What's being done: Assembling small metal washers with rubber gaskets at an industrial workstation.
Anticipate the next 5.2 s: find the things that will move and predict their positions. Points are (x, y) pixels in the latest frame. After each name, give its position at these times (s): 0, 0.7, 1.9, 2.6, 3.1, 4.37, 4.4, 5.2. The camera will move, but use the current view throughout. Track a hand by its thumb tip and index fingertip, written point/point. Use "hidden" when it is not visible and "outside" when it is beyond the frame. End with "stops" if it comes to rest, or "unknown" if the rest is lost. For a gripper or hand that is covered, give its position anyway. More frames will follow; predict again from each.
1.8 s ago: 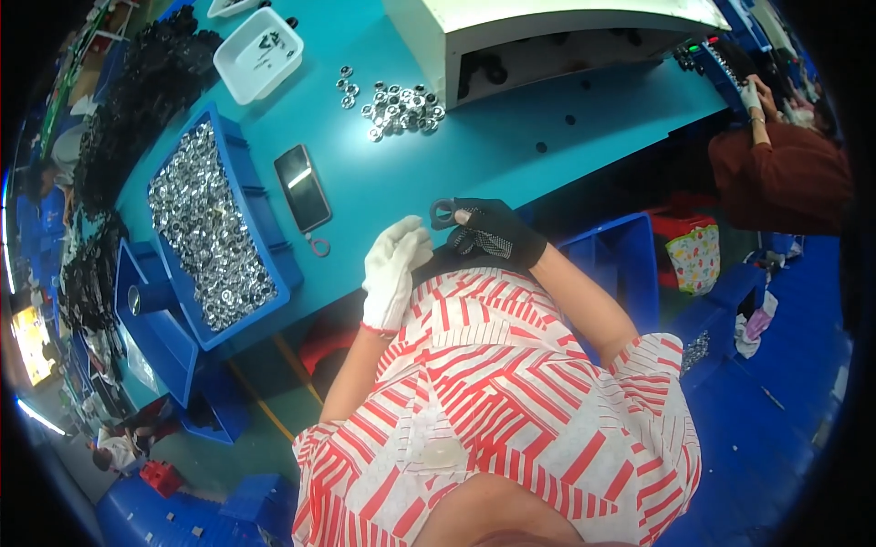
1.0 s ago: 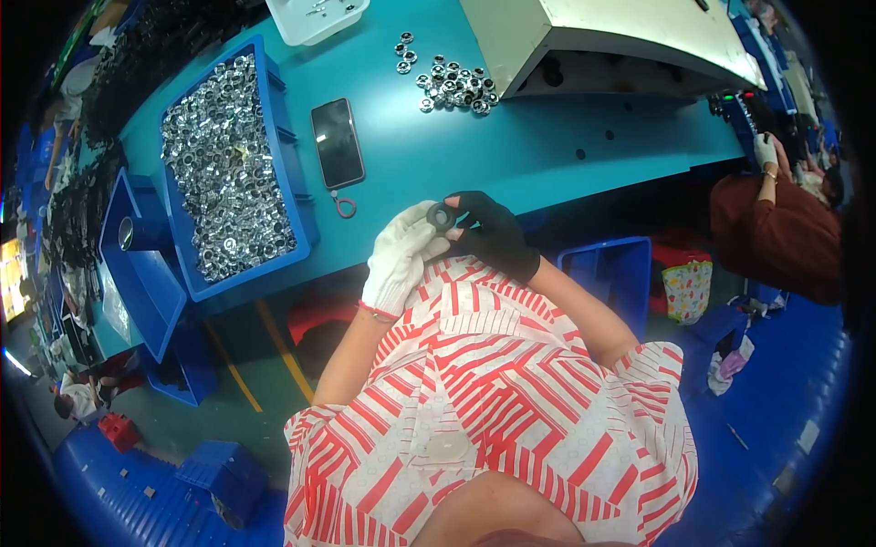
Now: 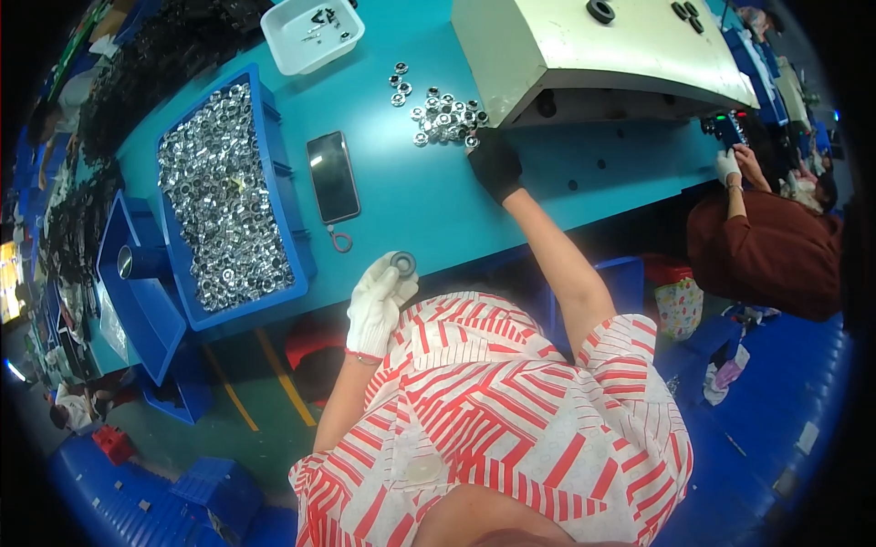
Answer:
black rubber ring: (402, 264) (434, 254) hidden hidden (452, 244) (432, 255) stops
left hand: (397, 267)/(402, 253) (439, 264)/(433, 241) (456, 248)/(451, 235) (451, 240)/(451, 231) (463, 251)/(459, 235) (443, 261)/(440, 245) (442, 261)/(440, 246) (436, 257)/(436, 239)
right hand: (471, 152)/(476, 135) (446, 271)/(449, 255) (455, 266)/(457, 245) (453, 261)/(449, 234) (462, 260)/(462, 239) (443, 274)/(440, 253) (444, 275)/(440, 252) (438, 277)/(433, 242)

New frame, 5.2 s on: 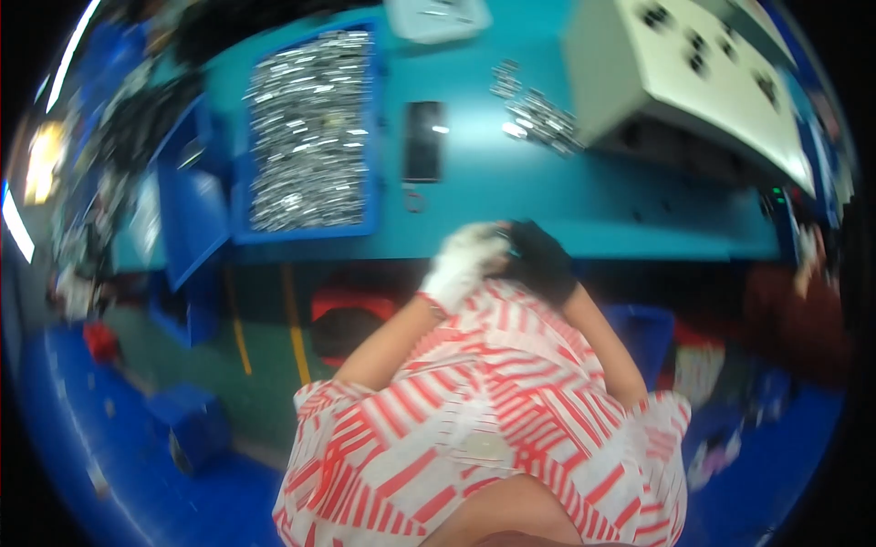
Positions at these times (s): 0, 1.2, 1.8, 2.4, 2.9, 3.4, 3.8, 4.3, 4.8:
shiny metal washer: hidden (494, 225) (506, 243) hidden hidden hidden hidden hidden hidden
black rubber ring: hidden hidden hidden hidden hidden (606, 173) (565, 225) (526, 242) (516, 241)
left hand: (506, 241)/(508, 227) (463, 227)/(465, 216) (496, 241)/(494, 223) (502, 251)/(499, 243) (504, 252)/(502, 243) (496, 248)/(495, 239) (527, 233)/(529, 229) (515, 240)/(522, 232) (504, 239)/(513, 232)
right hand: (502, 261)/(507, 227) (510, 214)/(494, 231) (522, 232)/(507, 243) (561, 283)/(566, 277) (628, 174)/(629, 159) (602, 173)/(602, 172) (585, 232)/(564, 219) (525, 264)/(539, 226) (519, 262)/(529, 223)

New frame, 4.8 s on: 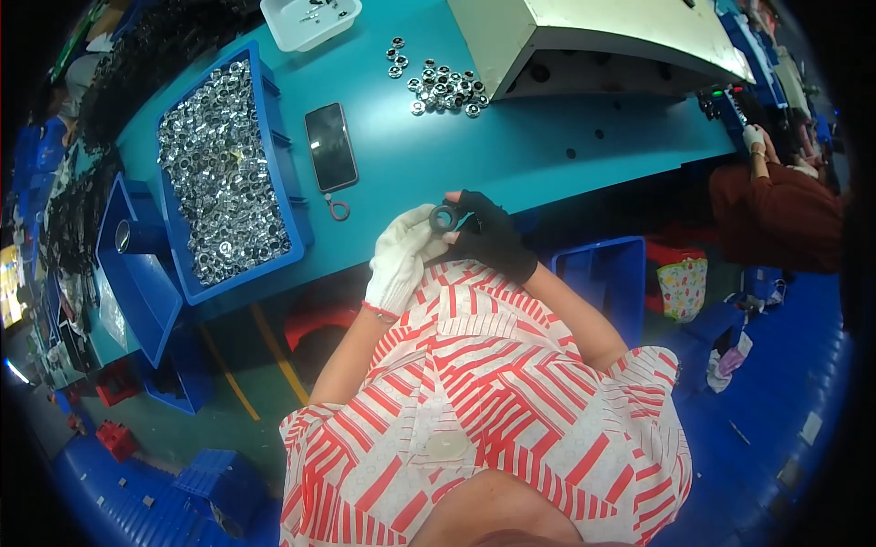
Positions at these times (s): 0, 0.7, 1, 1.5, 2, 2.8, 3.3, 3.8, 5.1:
black rubber ring: (443, 217) (436, 226) (441, 217) (441, 218) (421, 222) (422, 215) (439, 215) hidden hidden
shiny metal washer: (472, 109) (472, 109) (472, 109) (472, 109) (472, 109) (426, 211) hidden hidden hidden
left hand: (430, 220)/(439, 209) (434, 216)/(451, 204) (424, 210)/(438, 200) (423, 212)/(440, 202) (411, 221)/(418, 209) (416, 221)/(423, 206) (448, 225)/(437, 205) (461, 218)/(452, 200) (443, 207)/(439, 202)
right hand: (453, 238)/(451, 196) (444, 239)/(441, 200) (450, 237)/(450, 200) (446, 240)/(450, 202) (470, 150)/(473, 138) (435, 224)/(431, 205) (446, 236)/(446, 209) (455, 227)/(455, 208) (448, 225)/(444, 206)

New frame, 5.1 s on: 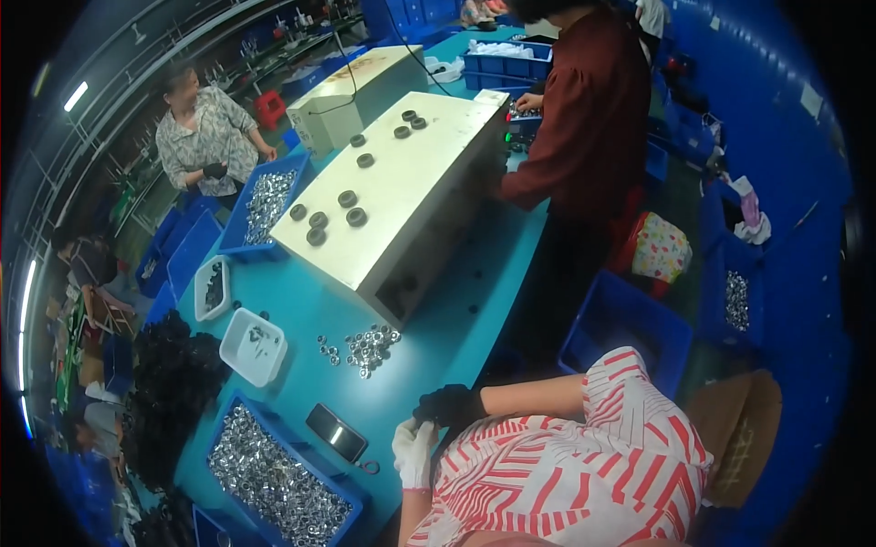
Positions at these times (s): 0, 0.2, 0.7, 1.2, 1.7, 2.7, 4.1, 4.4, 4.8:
left hand: (426, 422)/(424, 420) (430, 419)/(420, 418) (434, 408)/(438, 402) (444, 403)/(444, 396) (427, 400)/(429, 389) (433, 412)/(432, 402) (446, 421)/(429, 404) (446, 423)/(432, 403) (438, 423)/(438, 405)
right hand: (440, 429)/(427, 420) (431, 425)/(425, 419) (446, 416)/(428, 401) (457, 412)/(442, 402) (446, 406)/(430, 392) (447, 422)/(430, 403) (442, 408)/(445, 410) (446, 413)/(447, 413) (454, 420)/(438, 403)

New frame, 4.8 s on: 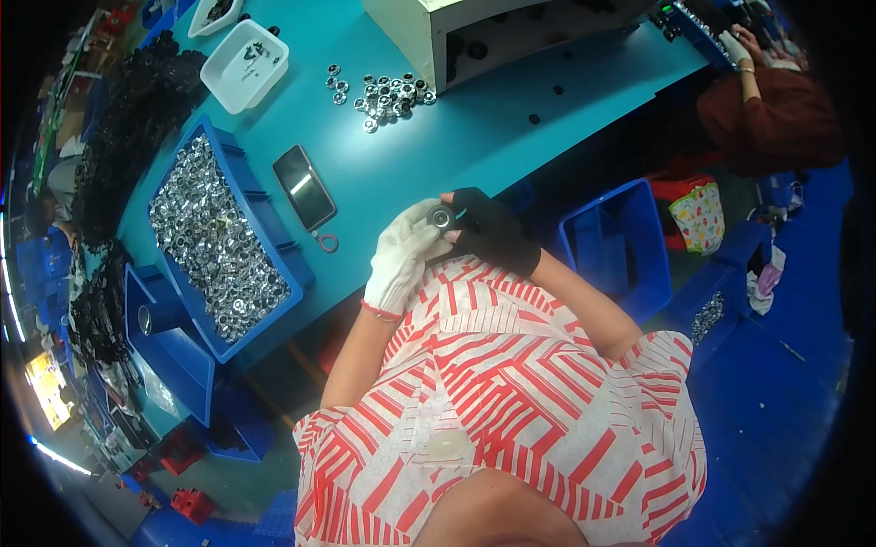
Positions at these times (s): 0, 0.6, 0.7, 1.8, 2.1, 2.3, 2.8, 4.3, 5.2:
black rubber ring: (441, 216) (466, 227) (487, 230) hidden hidden hidden hidden hidden hidden
shiny metal washer: (441, 216) (466, 227) (487, 230) hidden hidden hidden hidden hidden hidden
black rubber ring: hidden hidden hidden (481, 91) (451, 226) (440, 223) (389, 244) (428, 221) hidden
left hand: (438, 228)/(447, 203) (430, 227)/(426, 211) (422, 232)/(418, 221) (403, 240)/(400, 228) (439, 221)/(433, 204) (436, 223)/(435, 209) (383, 246)/(384, 230) (440, 229)/(426, 200) (429, 219)/(420, 205)
right hand: (456, 231)/(448, 201) (472, 243)/(473, 221) (483, 240)/(488, 228) (481, 94)/(481, 93) (459, 219)/(455, 230) (451, 212)/(451, 228) (415, 120)/(412, 103) (443, 235)/(435, 208) (438, 230)/(432, 212)

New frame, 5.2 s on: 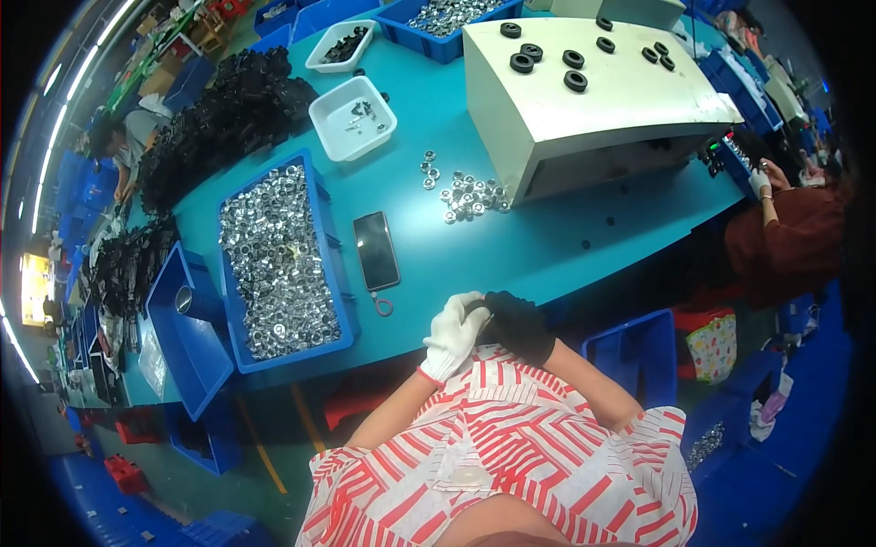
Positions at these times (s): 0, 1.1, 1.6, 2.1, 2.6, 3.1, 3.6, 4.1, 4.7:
black rubber ring: hidden (477, 315) (480, 318) (480, 319) (487, 320) (486, 320) (484, 321) (484, 321) (517, 328)
shiny metal washer: hidden hidden (482, 320) (486, 320) (489, 320) (487, 320) (484, 321) (485, 322) (515, 330)
left hand: (483, 312)/(478, 298) (484, 324)/(477, 298) (477, 314)/(485, 304) (479, 315)/(488, 304) (483, 319)/(491, 303) (485, 323)/(486, 313) (485, 329)/(486, 308) (488, 326)/(488, 304) (460, 312)/(461, 307)
right hand: (487, 323)/(486, 306) (488, 319)/(484, 310) (488, 332)/(483, 305) (485, 333)/(484, 306) (486, 333)/(487, 307) (485, 339)/(483, 317) (492, 338)/(492, 312) (487, 331)/(489, 309) (520, 319)/(514, 333)

